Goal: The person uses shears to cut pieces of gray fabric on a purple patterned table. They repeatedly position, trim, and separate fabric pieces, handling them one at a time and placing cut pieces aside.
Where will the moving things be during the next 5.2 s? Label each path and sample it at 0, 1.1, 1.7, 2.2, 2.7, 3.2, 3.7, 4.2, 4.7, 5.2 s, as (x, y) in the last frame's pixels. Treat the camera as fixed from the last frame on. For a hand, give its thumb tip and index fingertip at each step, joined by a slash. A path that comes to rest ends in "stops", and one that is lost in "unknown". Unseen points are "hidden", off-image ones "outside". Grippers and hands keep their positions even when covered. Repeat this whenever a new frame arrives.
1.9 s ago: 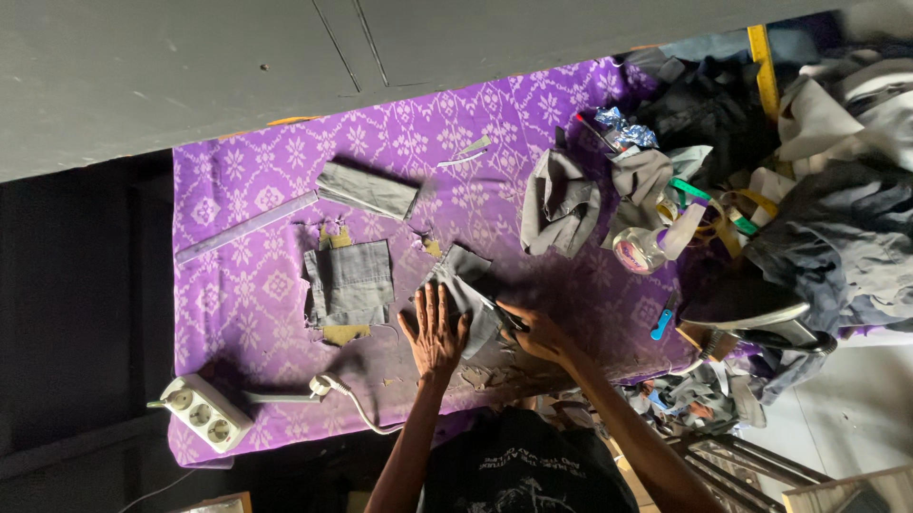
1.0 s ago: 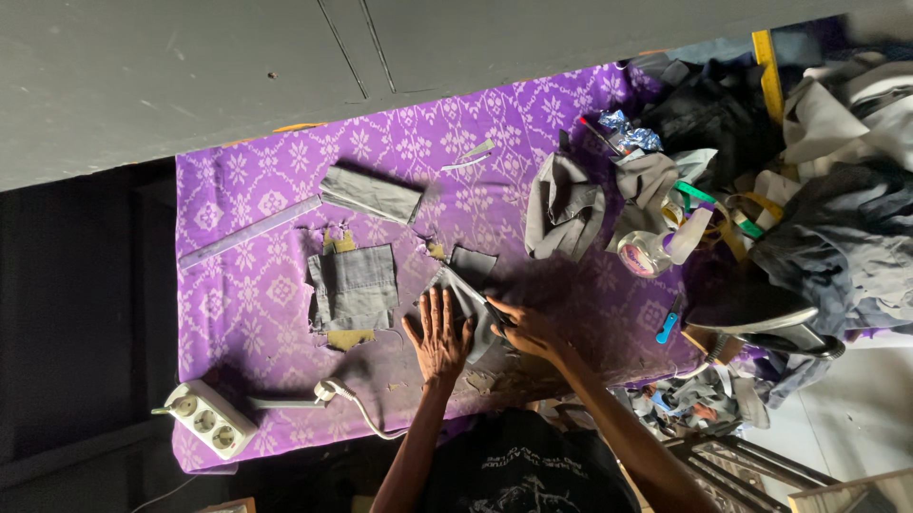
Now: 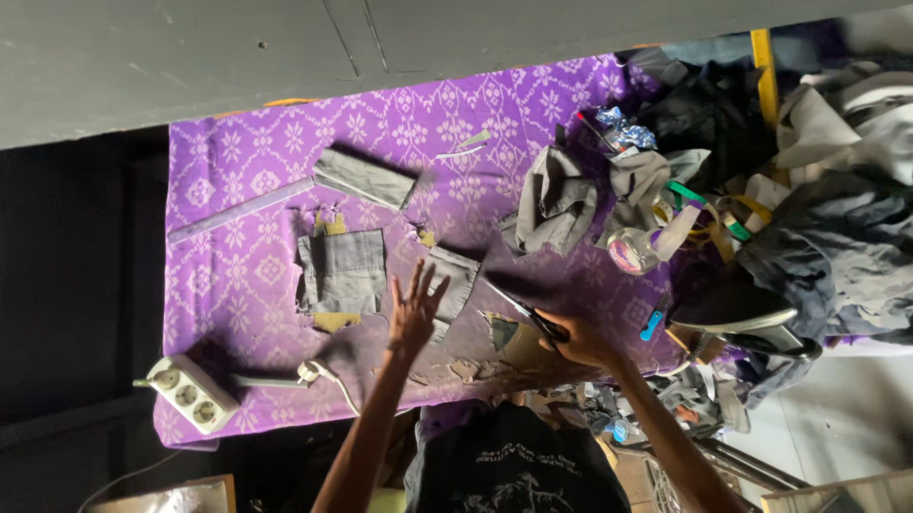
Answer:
large black-handled shears: (525, 309) (503, 287) (493, 279) (522, 256) (511, 290) (520, 317) (508, 317) (500, 307) (486, 288) (478, 281)
left hand: (434, 309)/(451, 281) (491, 318)/(470, 282) (490, 318)/(470, 281) (477, 300)/(462, 276) (456, 299)/(455, 270) (468, 294)/(450, 264) (471, 302)/(456, 270) stops
right hand: (545, 343)/(534, 310) (526, 318)/(513, 288) (509, 306)/(497, 275) (520, 291)/(526, 261) (527, 322)/(513, 289) (539, 347)/(528, 320) (523, 343)/(514, 312) (504, 332)/(504, 303) (491, 316)/(488, 284) (484, 307)/(479, 277)

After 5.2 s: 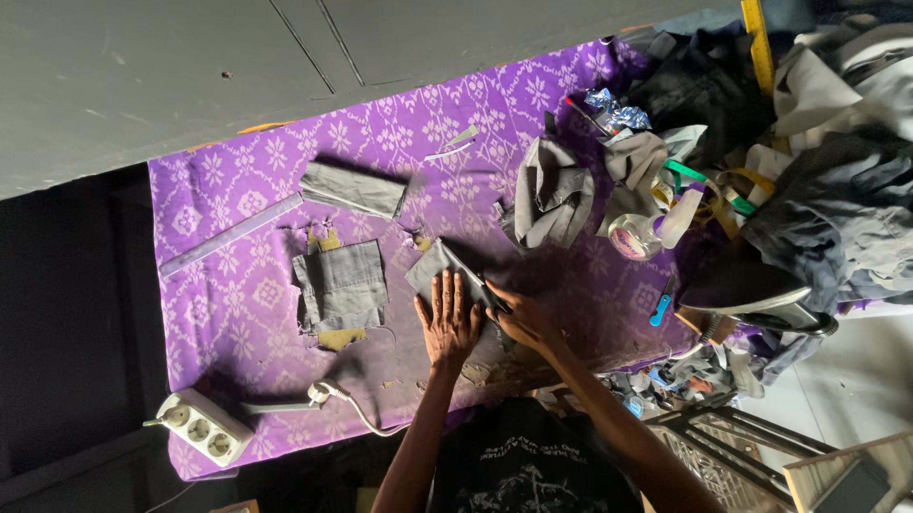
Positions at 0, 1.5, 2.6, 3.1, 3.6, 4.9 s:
large black-handled shears: (482, 285) (477, 279) (520, 296) (513, 303) (523, 279) (588, 261)
small gray fabric rectangle: (447, 285) (448, 283) (435, 309) (432, 312) (421, 315) (347, 300)
long gray hemmed fabric strip: (552, 194) (552, 194) (552, 194) (552, 194) (552, 194) (502, 252)
left hand: (477, 307)/(457, 275) (465, 302)/(449, 270) (452, 360)/(447, 340) (439, 357)/(436, 354) (393, 335)/(388, 317) (448, 282)/(452, 275)
right hand: (492, 312)/(483, 280) (485, 306)/(479, 284) (533, 329)/(520, 297) (532, 330)/(513, 304) (540, 311)/(532, 296) (567, 287)/(583, 273)

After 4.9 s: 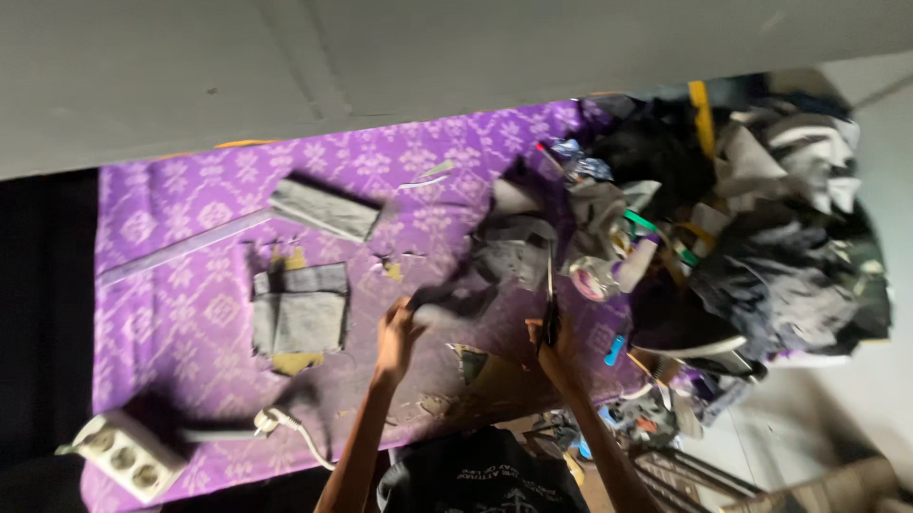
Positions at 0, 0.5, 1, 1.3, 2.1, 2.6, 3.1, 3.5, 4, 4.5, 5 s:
large black-handled shears: (551, 299) (432, 312) (449, 308) (420, 308) (521, 295) (536, 293) (535, 293) (534, 293) (523, 288) (413, 281) (446, 299)
long gray hemmed fabric strip: (471, 285) (404, 350) (376, 348) (389, 350) (454, 328) (445, 330) (443, 331) (443, 325) (437, 330) (392, 343) (398, 342)
left hand: (415, 311)/(419, 304) (379, 366)/(373, 353) (359, 380)/(348, 365) (388, 380)/(362, 373) (436, 343)/(399, 335) (368, 364)/(346, 363) (453, 337)/(443, 314) (453, 329)/(440, 294) (434, 348)/(431, 335) (363, 353)/(367, 337) (370, 344)/(369, 349)
right hand: (530, 323)/(545, 310) (438, 354)/(450, 321) (433, 341)/(448, 323) (423, 348)/(438, 322) (514, 325)/(529, 307) (523, 322)/(539, 308) (521, 323)/(539, 309) (520, 324)/(537, 309) (509, 321)/(526, 303) (416, 323)/(423, 297) (434, 328)/(446, 308)

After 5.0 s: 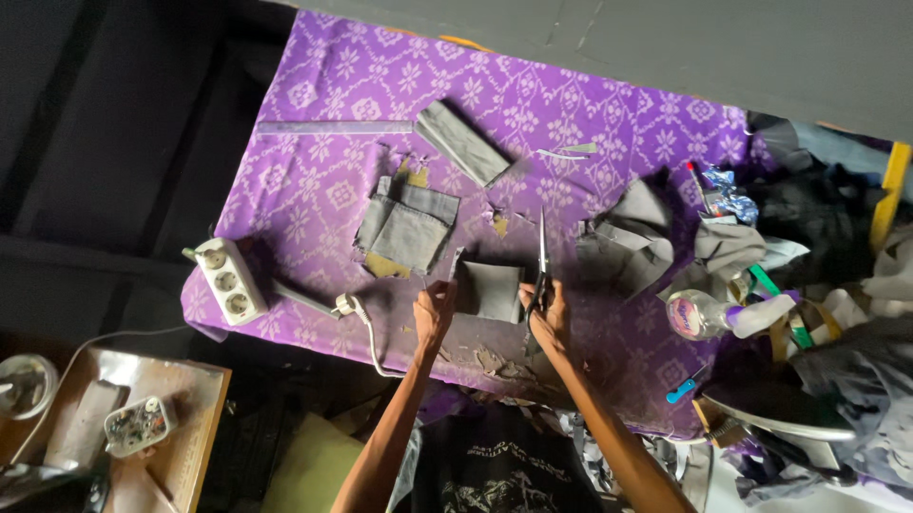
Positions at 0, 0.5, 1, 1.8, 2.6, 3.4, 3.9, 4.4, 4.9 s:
large black-handled shears: (542, 271) (537, 256) (532, 248) (536, 243) (561, 293) (546, 364) (548, 373) (558, 373) (555, 368)
long gray hemmed fabric strip: (488, 289) (487, 292) (485, 292) (487, 287) (492, 288) (502, 292) stops
left hand: (458, 281)/(453, 286) (464, 260)/(461, 253) (469, 267)/(467, 261) (463, 264)/(463, 252) (466, 257)/(460, 258) (526, 305)/(533, 272) stops
right hand: (520, 292)/(538, 280) (519, 282)/(538, 267) (523, 278)/(539, 258) (526, 277)/(544, 252) (539, 325)/(559, 304) (573, 398)/(556, 399) (573, 404)/(560, 408) (579, 401)/(581, 419) (575, 396)/(565, 405)

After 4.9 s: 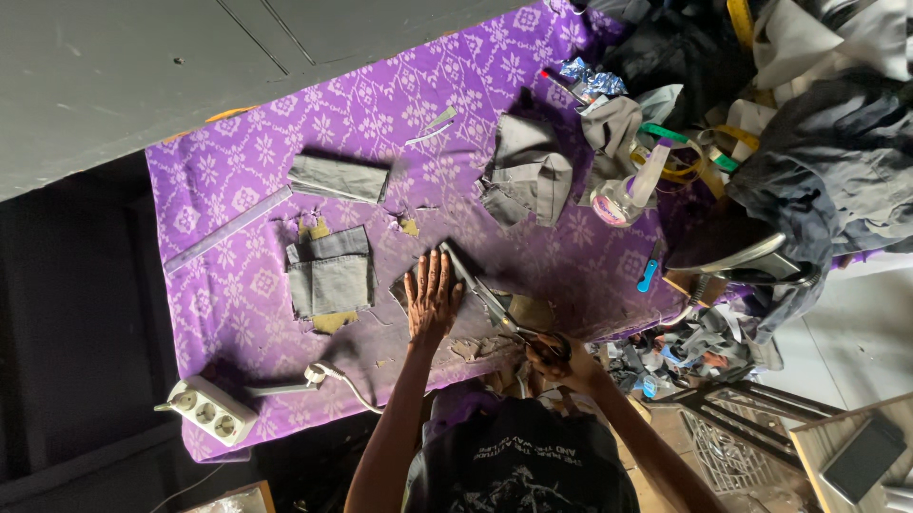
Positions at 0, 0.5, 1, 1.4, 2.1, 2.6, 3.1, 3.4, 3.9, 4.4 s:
large black-handled shears: (512, 323) (514, 324) (513, 321) (498, 311) (493, 301) (484, 294) (485, 296) (480, 291) stops
right hand: (542, 338)/(538, 350) (544, 337)/(556, 354) (538, 329)/(549, 349) (525, 321)/(526, 337) (516, 313)/(519, 328) (507, 302)/(506, 314) (513, 311)/(497, 315) (507, 299)/(500, 310) (497, 288)/(499, 304) (496, 294)/(508, 313)

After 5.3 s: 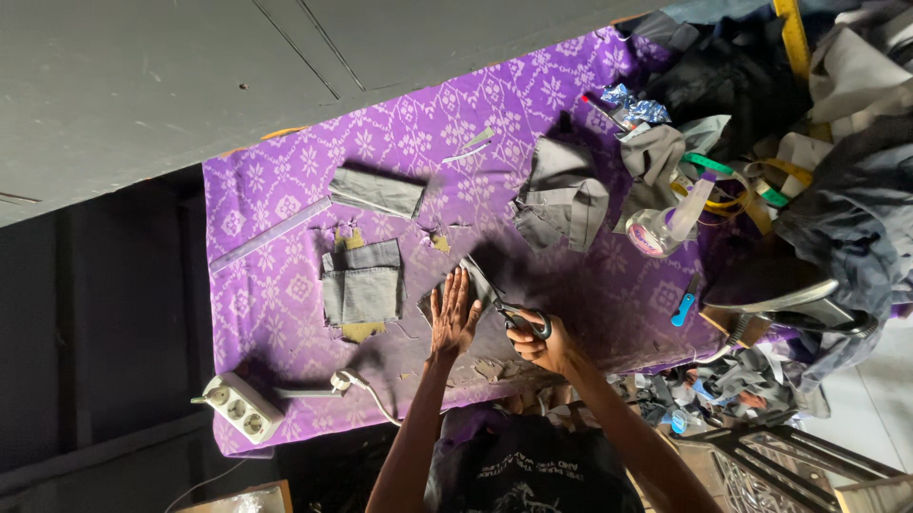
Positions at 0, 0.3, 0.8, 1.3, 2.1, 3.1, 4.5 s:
large black-handled shears: (501, 305) (504, 304) (505, 303) (505, 303) (518, 307) (511, 297) (519, 303)
long gray hemmed fabric strip: (458, 296) (457, 297) (458, 298) (455, 299) (469, 295) (455, 258) (465, 277)
left hand: (481, 304)/(466, 273) (483, 305)/(471, 274) (483, 304)/(474, 275) (492, 313)/(473, 274) (450, 294)/(438, 271) (457, 269)/(458, 260) (478, 292)/(481, 280)
right hand: (519, 309)/(529, 329) (528, 311)/(531, 330) (531, 308)/(538, 331) (526, 309)/(541, 328) (545, 312)/(540, 329) (548, 308)/(550, 334) (555, 315)/(532, 326)

